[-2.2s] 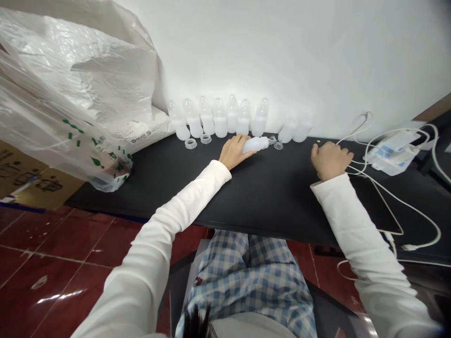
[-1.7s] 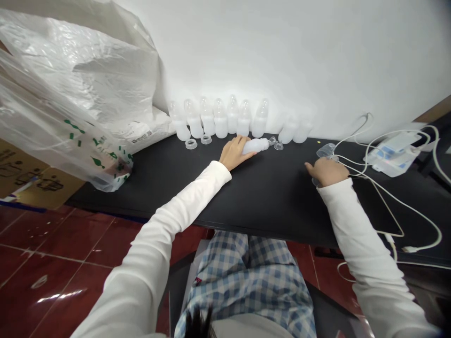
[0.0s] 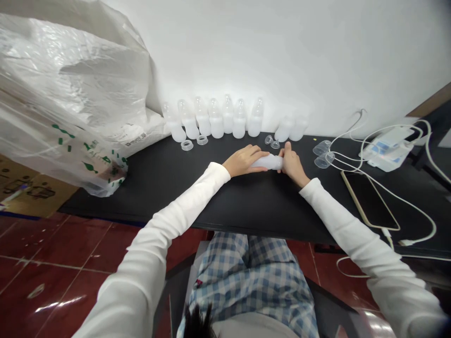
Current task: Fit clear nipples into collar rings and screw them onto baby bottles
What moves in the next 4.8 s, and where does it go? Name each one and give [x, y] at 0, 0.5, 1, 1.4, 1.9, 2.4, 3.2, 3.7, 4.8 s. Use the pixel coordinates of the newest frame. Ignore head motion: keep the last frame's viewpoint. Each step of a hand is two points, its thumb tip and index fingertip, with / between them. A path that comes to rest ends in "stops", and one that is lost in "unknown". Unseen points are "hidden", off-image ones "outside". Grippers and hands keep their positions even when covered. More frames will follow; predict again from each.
frosted baby bottle with nipple: [266, 162] [253, 154] [268, 160] [261, 155] [244, 138] [248, 136] [264, 128] stops
clear dome bottle cap: [280, 154] [277, 150] [278, 152] [279, 154] [257, 131] [259, 125] [270, 110] stops
translucent collar ring: [202, 140] [202, 140] [202, 140] [202, 140] [202, 140] [202, 140] [202, 140] [202, 140] [245, 148]
clear silicone nipple: [268, 140] [268, 140] [268, 140] [268, 140] [268, 140] [271, 143] [281, 144] [287, 145] [260, 156]
left hand: [267, 170]/[267, 155] [259, 151]/[256, 150] [265, 167]/[266, 152] [261, 162]/[259, 149] [247, 141]/[240, 135] [249, 141]/[245, 134] [270, 137]/[255, 136] [266, 141]/[254, 137] [251, 149]/[250, 147]
right hand: [287, 138]/[278, 160] [273, 150]/[273, 143] [281, 142]/[281, 162] [277, 145]/[280, 153] [273, 146]/[271, 139] [270, 146]/[271, 144] [287, 149]/[290, 144] [284, 146]/[287, 139] [260, 153]/[259, 156]

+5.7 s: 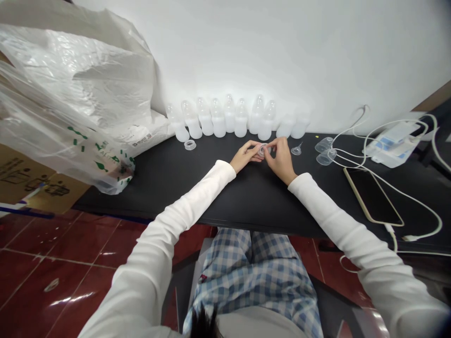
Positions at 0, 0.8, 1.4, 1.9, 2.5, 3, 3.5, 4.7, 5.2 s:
left hand: [264, 145]/[262, 148] [258, 156]/[259, 153] [258, 155]/[257, 151] [260, 154]/[256, 152] [259, 155]/[255, 154] [260, 155]/[255, 152] stops
right hand: [264, 148]/[266, 147] [258, 154]/[263, 155] [257, 153]/[263, 154] [255, 152]/[264, 153] [255, 154]/[260, 154] [256, 151]/[260, 153] [255, 154]/[258, 155] [254, 153]/[263, 154] [255, 153]/[262, 153]

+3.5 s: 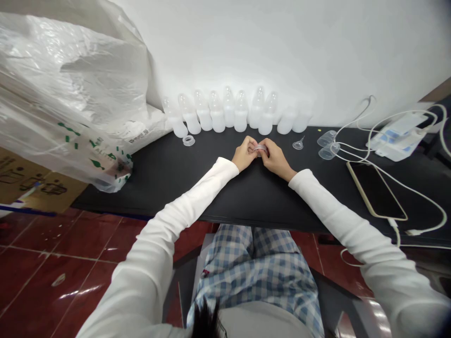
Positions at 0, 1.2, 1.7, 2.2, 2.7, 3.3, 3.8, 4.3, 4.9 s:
left hand: [259, 152]/[255, 146] [256, 150]/[252, 144] [259, 150]/[253, 145] [263, 142]/[253, 145] [261, 148]/[252, 148] [259, 148]/[255, 147] [260, 145]/[258, 146] stops

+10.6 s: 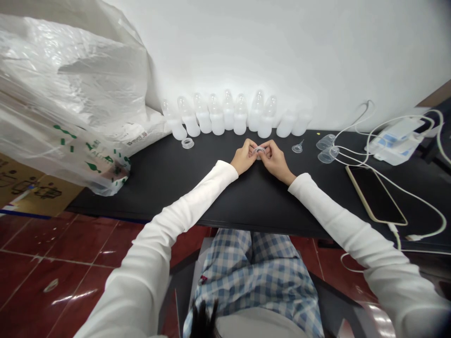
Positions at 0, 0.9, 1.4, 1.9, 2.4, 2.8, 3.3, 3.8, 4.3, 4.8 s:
translucent collar ring: [259, 148] [258, 148] [259, 149] [258, 147] [259, 147] [260, 149] [260, 148] [258, 149] [257, 151] [277, 142]
clear silicone nipple: [259, 153] [258, 154] [260, 154] [258, 151] [259, 150] [260, 150] [259, 152] [258, 153] [262, 152] [284, 142]
left hand: [260, 155]/[255, 149] [260, 149]/[252, 150] [261, 150]/[255, 149] [261, 151]/[252, 146] [260, 150]/[253, 147] [261, 149]/[255, 147] [261, 151]/[254, 149] [259, 150]/[251, 149] [257, 153]/[255, 147] [255, 150]/[263, 142]
right hand: [254, 150]/[261, 150] [256, 148]/[258, 149] [257, 146]/[260, 149] [256, 149]/[257, 147] [255, 148]/[260, 150] [255, 150]/[262, 150] [257, 148]/[261, 150] [257, 148]/[261, 146] [260, 146]/[260, 150] [281, 135]/[285, 143]

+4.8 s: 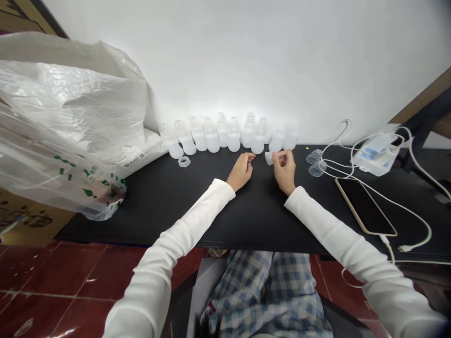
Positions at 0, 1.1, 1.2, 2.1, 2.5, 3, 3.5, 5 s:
translucent collar ring: [269, 158] [291, 152] [283, 152] [261, 159] [260, 160] [258, 162] [260, 165] [263, 167]
clear silicone nipple: [276, 158] [298, 152] [290, 151] [267, 159] [266, 161] [263, 162] [265, 164] [268, 167]
frosted baby bottle: [276, 142] [270, 157] [258, 161] [246, 163] [246, 162] [244, 165] [245, 167] [248, 168]
left hand: [250, 165]/[256, 158] [277, 156]/[273, 146] [266, 165]/[259, 155] [249, 172]/[245, 159] [247, 170]/[246, 155] [250, 165]/[246, 161] [249, 171]/[248, 159] [252, 175]/[251, 161]
right hand: [273, 151]/[277, 158] [299, 145]/[298, 150] [289, 147]/[287, 151] [265, 161]/[264, 162] [260, 165]/[261, 155] [262, 166]/[257, 168] [259, 164]/[258, 161] [256, 166]/[264, 165]

